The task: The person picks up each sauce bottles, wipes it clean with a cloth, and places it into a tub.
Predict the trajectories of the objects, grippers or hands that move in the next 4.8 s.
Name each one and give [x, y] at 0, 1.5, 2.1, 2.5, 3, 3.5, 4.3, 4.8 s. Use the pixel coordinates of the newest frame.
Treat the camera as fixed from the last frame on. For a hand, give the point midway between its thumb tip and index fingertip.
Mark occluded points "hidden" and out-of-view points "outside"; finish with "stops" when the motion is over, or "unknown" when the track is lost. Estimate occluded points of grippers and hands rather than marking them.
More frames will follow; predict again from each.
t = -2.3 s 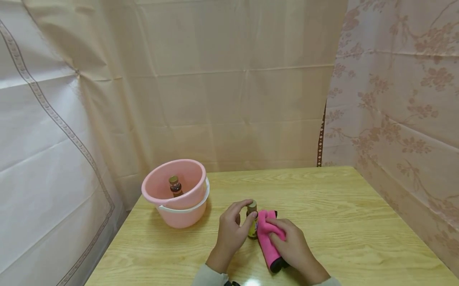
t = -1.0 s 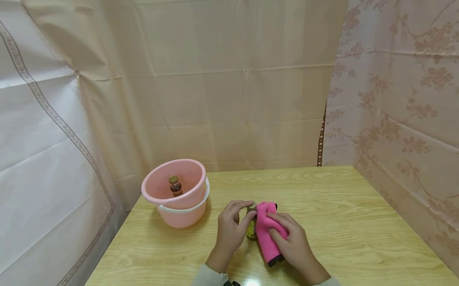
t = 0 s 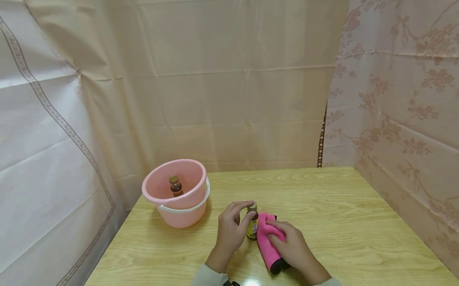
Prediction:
pink cloth with black edge: [269, 242] [269, 233] [269, 236] [269, 239] [269, 243] [269, 241] [269, 233] [269, 234]

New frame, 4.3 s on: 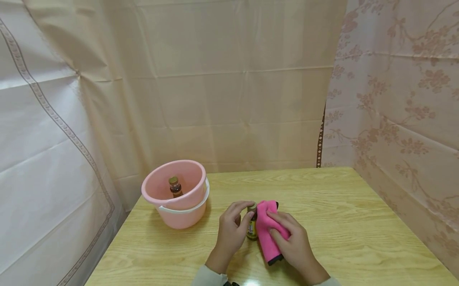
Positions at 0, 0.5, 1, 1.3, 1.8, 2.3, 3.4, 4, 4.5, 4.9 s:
pink cloth with black edge: [269, 233] [269, 235] [269, 240] [269, 243] [269, 243] [269, 236] [268, 240] [269, 243] [269, 243] [269, 239]

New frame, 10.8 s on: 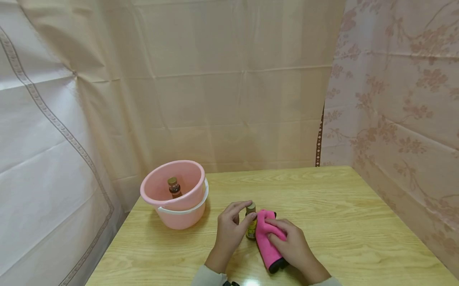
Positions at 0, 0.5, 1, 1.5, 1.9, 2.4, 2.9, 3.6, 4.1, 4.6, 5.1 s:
sauce bottle with yellow label: [252, 222] [252, 223] [251, 223] [252, 223] [252, 223] [252, 223] [251, 223] [250, 223] [250, 221] [244, 210] [224, 179]
pink cloth with black edge: [268, 241] [268, 243] [268, 239] [269, 233] [269, 230] [268, 233] [268, 238] [267, 243] [269, 240] stops
left hand: [255, 208] [254, 208] [254, 208] [254, 209] [255, 209] [254, 208] [254, 209] [253, 208] [253, 207] [247, 193] [230, 160]

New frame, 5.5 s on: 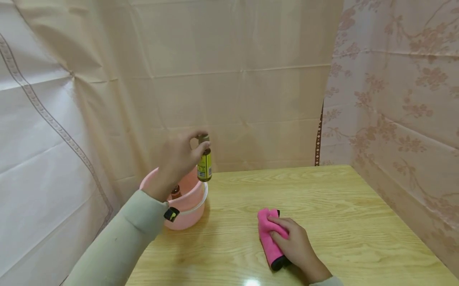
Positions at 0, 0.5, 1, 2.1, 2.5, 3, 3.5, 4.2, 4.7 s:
sauce bottle with yellow label: [204, 159] [190, 157] [187, 171] [182, 186] [183, 187] [183, 188] [182, 188] [183, 189] hidden
pink cloth with black edge: [270, 239] [271, 239] [270, 239] [271, 240] [270, 240] [270, 240] [271, 239] [303, 232] [311, 229]
left hand: [210, 139] [195, 139] [189, 157] [183, 183] [183, 185] [182, 186] [181, 184] [180, 178] [182, 188]
right hand: [270, 224] [270, 225] [270, 225] [270, 225] [270, 225] [270, 225] [270, 223] [302, 217] [311, 215]

